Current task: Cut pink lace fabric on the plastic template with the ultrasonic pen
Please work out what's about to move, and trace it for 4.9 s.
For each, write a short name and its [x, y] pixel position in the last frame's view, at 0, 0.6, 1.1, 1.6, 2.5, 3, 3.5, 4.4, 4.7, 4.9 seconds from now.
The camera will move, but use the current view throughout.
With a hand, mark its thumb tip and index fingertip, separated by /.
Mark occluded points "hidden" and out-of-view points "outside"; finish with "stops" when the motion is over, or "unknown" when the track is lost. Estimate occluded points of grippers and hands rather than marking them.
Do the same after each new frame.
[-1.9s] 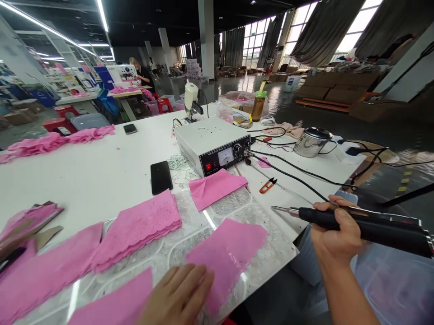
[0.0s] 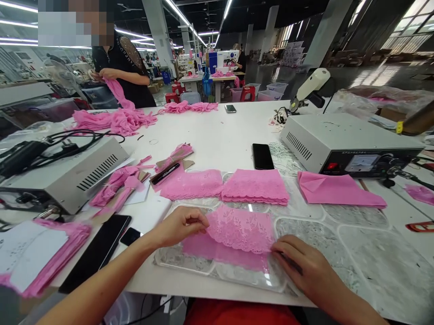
pink lace panel with scalloped edge: [239, 230] [231, 244] [223, 218] [194, 186] [187, 183] stops
pink fabric panel: [217, 251] [227, 248] [219, 220] [191, 186] hidden hidden hidden hidden hidden hidden
sheer pink lace panel: hidden hidden hidden hidden [235, 188] [237, 222] [233, 236] stops
left hand: [205, 226]/[206, 232] [191, 259]/[194, 256] [181, 201]/[182, 205] [167, 188]/[170, 192] [227, 176]/[228, 181] [196, 223]/[201, 228] [216, 199]/[218, 203] [229, 191]/[227, 187] [226, 192]/[225, 191] [220, 198]/[223, 198]
right hand: [278, 251]/[270, 254] [267, 271]/[259, 265] [249, 202]/[257, 213] [221, 178]/[217, 180] [248, 189]/[245, 181] [279, 226]/[259, 223] [265, 203]/[255, 201] [234, 193]/[233, 193] stops

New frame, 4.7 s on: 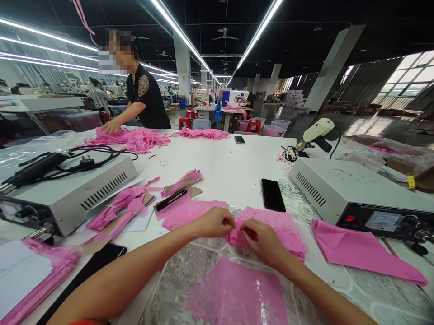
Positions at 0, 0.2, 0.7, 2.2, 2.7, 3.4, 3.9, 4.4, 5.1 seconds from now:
sheer pink lace panel: [266, 229] [266, 229] [266, 229] [285, 221] [410, 292] outside stops
plain pink fabric piece: [361, 252] [361, 252] [361, 252] [361, 252] [361, 252] [361, 252] [358, 240] [356, 240] [365, 296]
left hand: [235, 233]/[234, 230] [229, 239]/[231, 239] [237, 235]/[234, 231] [274, 225]/[265, 222] [318, 264]/[317, 269] [343, 262]/[337, 254] [340, 247]/[333, 238] [342, 242]/[334, 235] [332, 288]/[337, 296]
right hand: [244, 231]/[242, 238] [244, 233]/[242, 238] [243, 232]/[239, 238] [284, 199]/[286, 207] outside [411, 290]/[394, 286] [371, 256]/[357, 254] [347, 239]/[347, 234] outside

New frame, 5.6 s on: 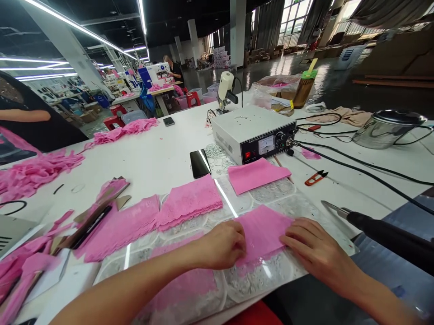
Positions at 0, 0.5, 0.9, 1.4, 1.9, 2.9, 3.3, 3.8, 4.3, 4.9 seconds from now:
left hand: [238, 255]/[242, 263] [240, 255]/[244, 263] [240, 254]/[244, 263] [239, 274]/[240, 273] [234, 262]/[235, 271] [267, 207]/[264, 207] [261, 204]/[263, 213] [265, 208]/[264, 216] stops
right hand: [292, 237]/[280, 242] [272, 256]/[264, 258] [257, 256]/[252, 262] [257, 256]/[252, 262] [258, 256]/[252, 262] [259, 255]/[253, 260] [256, 256]/[252, 260] [263, 247]/[257, 251] [272, 211]/[266, 212] [272, 209]/[269, 215]

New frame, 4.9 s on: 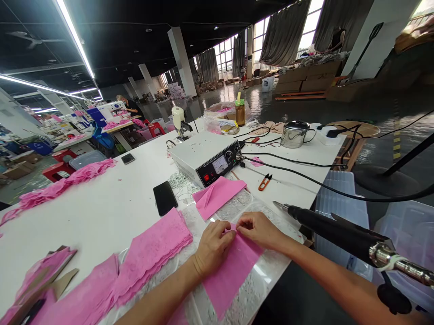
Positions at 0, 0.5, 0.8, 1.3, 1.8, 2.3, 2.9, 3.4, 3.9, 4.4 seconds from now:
left hand: [231, 233]/[235, 237] [231, 231]/[235, 231] [231, 231]/[236, 235] [230, 232]/[235, 233] [231, 232]/[236, 234] [226, 229]/[230, 233] [218, 244]/[213, 248] outside outside outside
right hand: [239, 228]/[238, 234] [240, 228]/[238, 235] [240, 228]/[240, 235] [238, 227]/[236, 232] [239, 229]/[240, 235] [241, 220]/[238, 221] [241, 255]/[245, 260] outside outside outside

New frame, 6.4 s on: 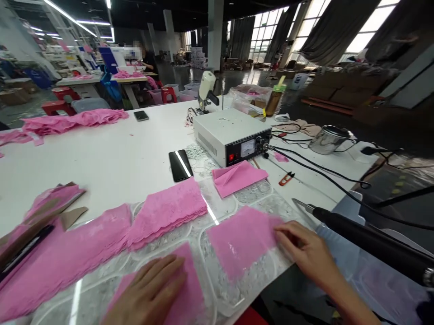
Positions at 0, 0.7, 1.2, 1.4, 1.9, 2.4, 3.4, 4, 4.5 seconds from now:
black ultrasonic cutting pen: [372, 244] [372, 244] [372, 244] [372, 244] [372, 244] [372, 244] [383, 242] [407, 232] [401, 223]
left hand: [181, 289]/[203, 269] [231, 268]/[239, 244] [244, 254]/[256, 232] [255, 249]/[264, 228] [271, 246]/[280, 221] [278, 249]/[285, 220] [277, 249]/[283, 219] [280, 250]/[280, 220] [283, 250]/[281, 221]
right hand: [277, 233]/[273, 236] [287, 218]/[284, 220] [283, 213]/[284, 218] [293, 216]/[288, 217] [302, 226]/[294, 221] [300, 229]/[286, 220] [328, 233]/[335, 224] [373, 220]/[379, 211] [374, 221]/[367, 213]

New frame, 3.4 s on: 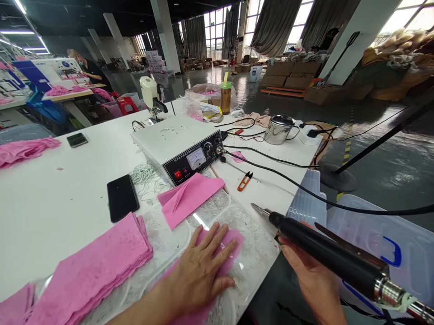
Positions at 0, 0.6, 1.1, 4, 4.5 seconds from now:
black ultrasonic cutting pen: [329, 253] [342, 249] [330, 251] outside hidden
right hand: [284, 246]/[291, 230] [316, 228]/[319, 217] [312, 240]/[305, 229] outside unknown

